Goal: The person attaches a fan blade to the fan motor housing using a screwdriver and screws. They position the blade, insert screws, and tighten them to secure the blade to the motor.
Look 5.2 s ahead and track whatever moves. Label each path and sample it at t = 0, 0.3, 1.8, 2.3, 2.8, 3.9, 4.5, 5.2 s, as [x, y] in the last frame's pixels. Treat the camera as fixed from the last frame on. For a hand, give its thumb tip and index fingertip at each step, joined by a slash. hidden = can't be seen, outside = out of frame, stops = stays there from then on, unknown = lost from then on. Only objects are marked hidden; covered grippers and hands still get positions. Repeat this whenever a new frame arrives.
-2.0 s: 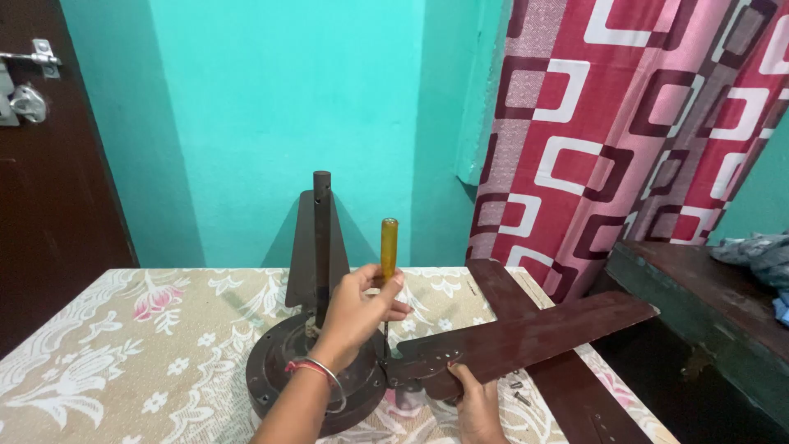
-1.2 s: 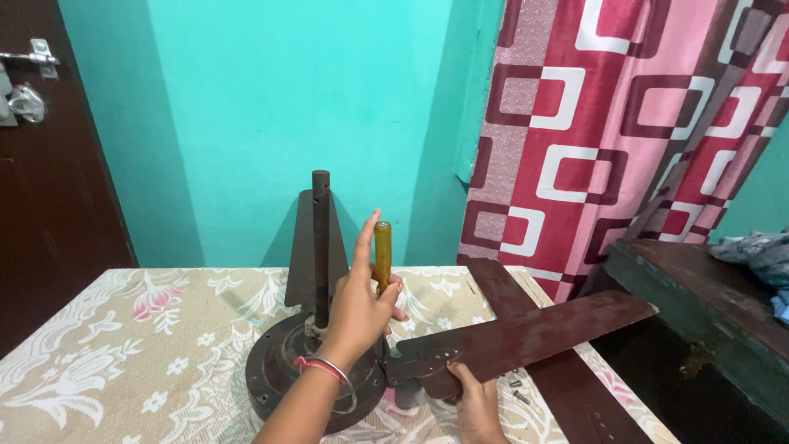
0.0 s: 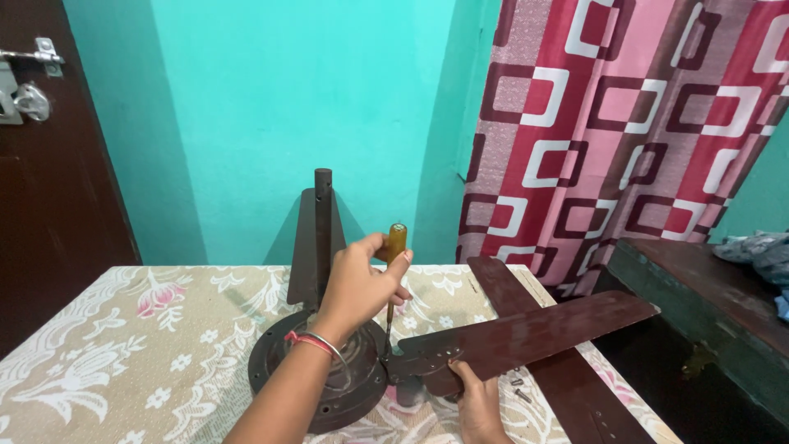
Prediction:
left hand: [411, 253]/[405, 251] [416, 255]/[410, 227] [414, 226]/[399, 237] [429, 238]/[413, 225] [399, 257]/[403, 208] [391, 254]/[391, 242] [396, 261]/[392, 244] [395, 259]/[386, 253]

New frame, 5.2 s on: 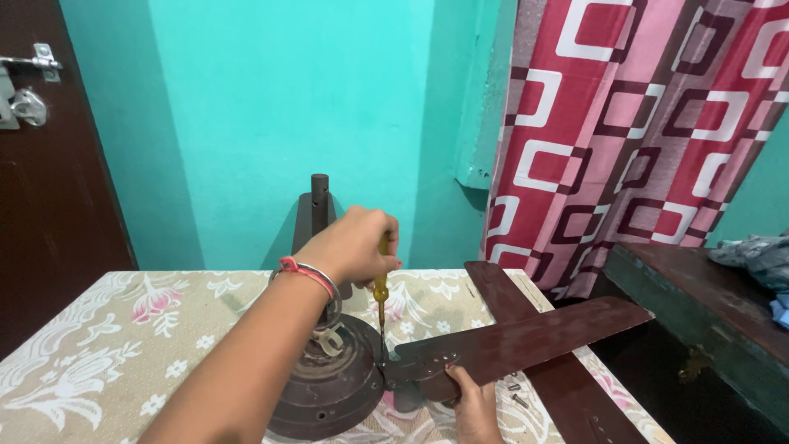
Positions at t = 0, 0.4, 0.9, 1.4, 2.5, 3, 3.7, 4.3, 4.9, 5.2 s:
yellow-handled screwdriver: [381, 282] [377, 286] [378, 290] [387, 287] [381, 286] [381, 284] [393, 270] [392, 273] [392, 273] [379, 278]
left hand: [393, 265]/[384, 259] [373, 269]/[382, 255] [380, 270]/[382, 247] [396, 273]/[391, 246] [381, 261]/[385, 260] [389, 260]/[389, 233] [405, 259]/[406, 215] [406, 280]/[397, 217] [398, 293]/[400, 217] [398, 293]/[382, 218]

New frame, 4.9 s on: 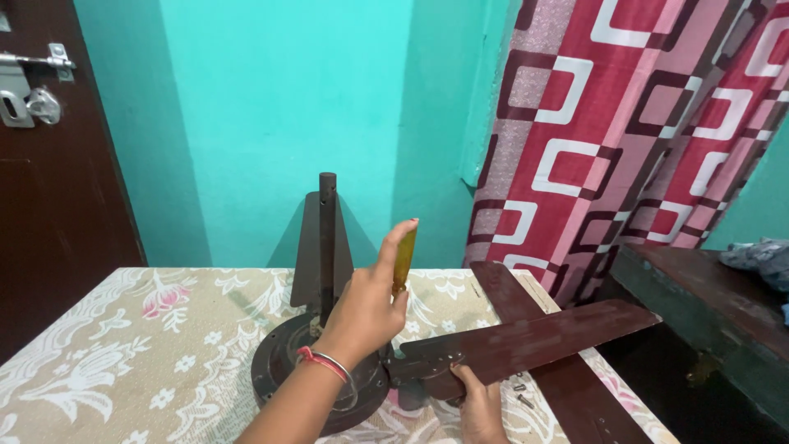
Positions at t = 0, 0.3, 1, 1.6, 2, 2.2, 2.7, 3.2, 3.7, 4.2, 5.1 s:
yellow-handled screwdriver: [401, 274] [387, 278] [398, 328] [404, 335] [504, 352] [532, 376] [445, 347] [402, 398] [423, 414] [420, 416] [413, 420]
brown fan blade: [530, 343] [530, 343] [532, 343] [528, 341] [521, 328] [513, 330] [525, 336] [528, 326] [540, 308] [509, 311] [580, 357]
left hand: [405, 294]/[409, 218] [405, 294]/[391, 218] [392, 341]/[392, 331] [401, 345]/[399, 340] [500, 364]/[506, 352] [517, 381]/[527, 373] [455, 352]/[445, 340] [407, 409]/[391, 370] [422, 435]/[423, 409] [445, 440]/[435, 376] outside
right hand: [457, 366]/[464, 353] [458, 366]/[464, 352] [460, 368]/[469, 351] [460, 368]/[469, 352] [470, 364]/[465, 353] [471, 365]/[464, 355] [465, 365]/[460, 351] [482, 360]/[497, 347] [511, 355]/[511, 342] [517, 335]/[516, 324] [606, 390]/[607, 373]

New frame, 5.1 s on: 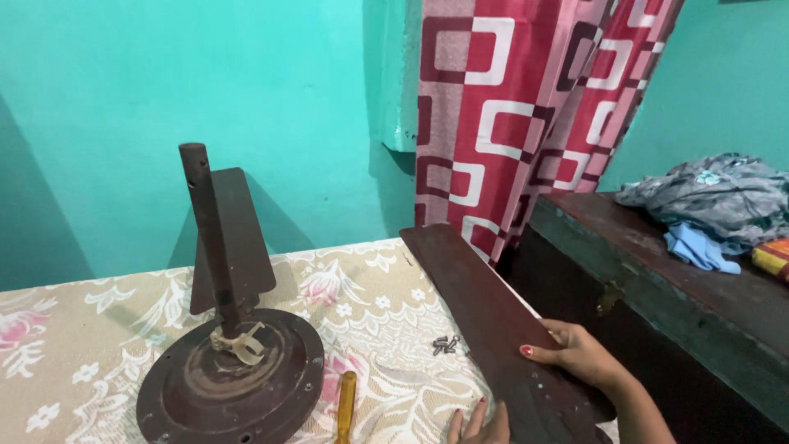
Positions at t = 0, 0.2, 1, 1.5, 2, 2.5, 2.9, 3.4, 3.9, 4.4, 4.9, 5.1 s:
brown fan blade: [496, 318] [491, 319] [476, 305] [478, 310] [479, 315] [489, 316] [490, 316] [525, 285] [448, 233] outside outside outside
brown fan blade: hidden hidden hidden hidden [459, 336] [456, 330] [459, 331] [505, 312] hidden hidden hidden hidden
left hand: [502, 411]/[499, 397] [520, 440]/[506, 410] [445, 419]/[432, 381] [442, 417]/[437, 400] [436, 416]/[437, 402] [448, 420]/[445, 399] [448, 412]/[445, 399] [432, 406]/[430, 380] [377, 256]/[353, 243] outside outside outside
right hand: [520, 347]/[521, 328] [531, 350]/[536, 317] [459, 348]/[461, 341] [475, 362]/[513, 312] [484, 361]/[527, 319] [508, 348]/[529, 342] [517, 337]/[522, 331] [544, 285]/[554, 285] [477, 249]/[466, 239] outside outside outside

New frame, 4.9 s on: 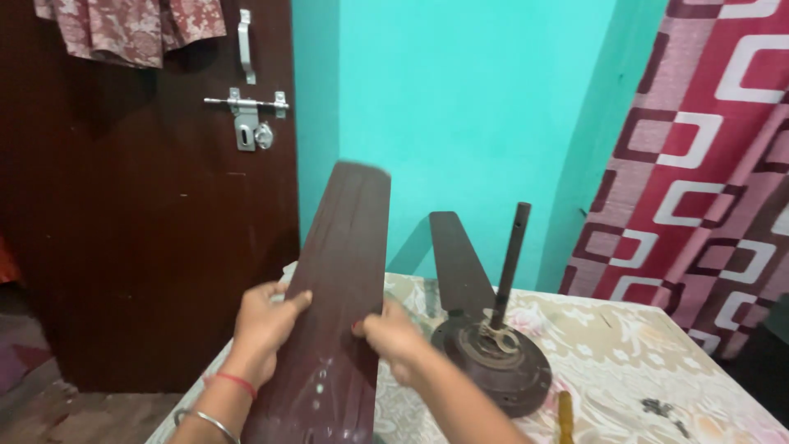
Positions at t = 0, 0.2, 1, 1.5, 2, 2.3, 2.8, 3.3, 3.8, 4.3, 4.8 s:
brown fan blade: [339, 296] [321, 322] [315, 327] [358, 323] stops
left hand: [308, 298]/[306, 294] [295, 333]/[277, 329] [347, 350]/[335, 327] [359, 356]/[349, 332] [361, 357]/[350, 347] [346, 363]/[342, 344] [445, 333]/[431, 326] [440, 369]/[418, 356] [430, 342]/[418, 337] [449, 359]/[418, 353] [444, 352]/[426, 343]
right hand: [358, 328]/[356, 307] [338, 366]/[332, 353] [339, 376]/[343, 375] [449, 371]/[446, 355] [470, 390]/[477, 361] [489, 385]/[501, 353] [537, 353]/[551, 339] [543, 366]/[547, 351] [543, 361]/[545, 357] [544, 359]/[542, 355] [541, 367]/[545, 361]

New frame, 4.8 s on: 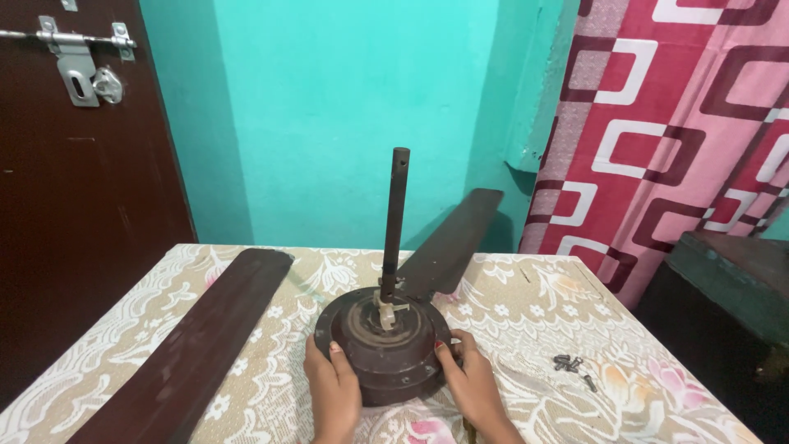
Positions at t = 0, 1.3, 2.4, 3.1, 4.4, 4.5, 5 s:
yellow-handled screwdriver: [469, 430] [469, 430] [433, 355] [416, 287] [423, 276] stops
left hand: [333, 346]/[317, 335] [341, 350]/[310, 342] [435, 385]/[422, 327] [424, 298]/[390, 228] [433, 282]/[421, 215] [431, 284]/[417, 209] [444, 285]/[429, 216]
right hand: [442, 346]/[450, 336] [450, 343]/[451, 342] [438, 324]/[439, 300] [422, 386]/[420, 357] [405, 386]/[410, 357] stops

